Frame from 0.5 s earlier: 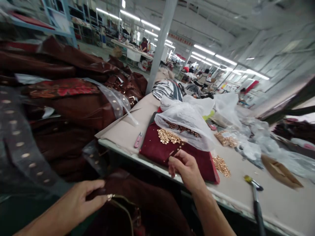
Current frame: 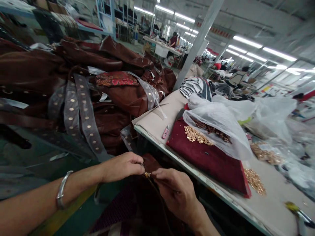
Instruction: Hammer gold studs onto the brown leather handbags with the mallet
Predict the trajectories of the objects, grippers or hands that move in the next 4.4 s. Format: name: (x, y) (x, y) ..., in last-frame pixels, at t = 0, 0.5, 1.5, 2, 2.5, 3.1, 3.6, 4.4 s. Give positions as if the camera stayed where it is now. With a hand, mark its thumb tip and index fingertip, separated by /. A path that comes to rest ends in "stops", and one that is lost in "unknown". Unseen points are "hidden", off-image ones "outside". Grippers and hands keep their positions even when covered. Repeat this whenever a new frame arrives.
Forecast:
brown leather handbag: (150, 193) (149, 189) (169, 181) (163, 181) (173, 174) (184, 179) (190, 183) (190, 167)
brown leather zipper pull tab: (154, 176) (148, 177) (179, 193) (171, 195) (188, 182) (194, 182) (200, 181) (200, 158)
left hand: (143, 173)/(136, 175) (143, 176)/(138, 176) (158, 167)/(144, 169) unknown
right hand: (160, 182)/(156, 178) (155, 187)/(149, 189) (187, 192)/(181, 187) (169, 203)/(172, 195) (198, 185)/(191, 193) (209, 182)/(201, 178) (213, 194)/(209, 190) (241, 186)/(238, 179)

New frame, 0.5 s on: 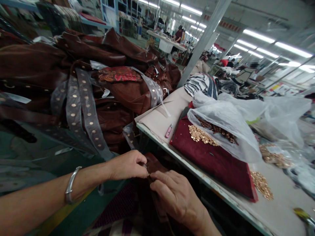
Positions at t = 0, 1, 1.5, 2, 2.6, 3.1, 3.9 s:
brown leather handbag: (152, 190) (173, 183) (166, 181) (177, 175) (189, 182) (195, 186) (195, 168)
brown leather zipper pull tab: (151, 178) (183, 196) (174, 196) (192, 184) (199, 185) (205, 185) (205, 159)
left hand: (145, 177)/(140, 176) (162, 169)/(146, 169) unknown
right hand: (158, 189)/(152, 190) (192, 196)/(186, 190) (172, 205)/(175, 197) (203, 188)/(195, 196) (216, 186)/(207, 181) (220, 199)/(216, 194) (248, 190)/(244, 183)

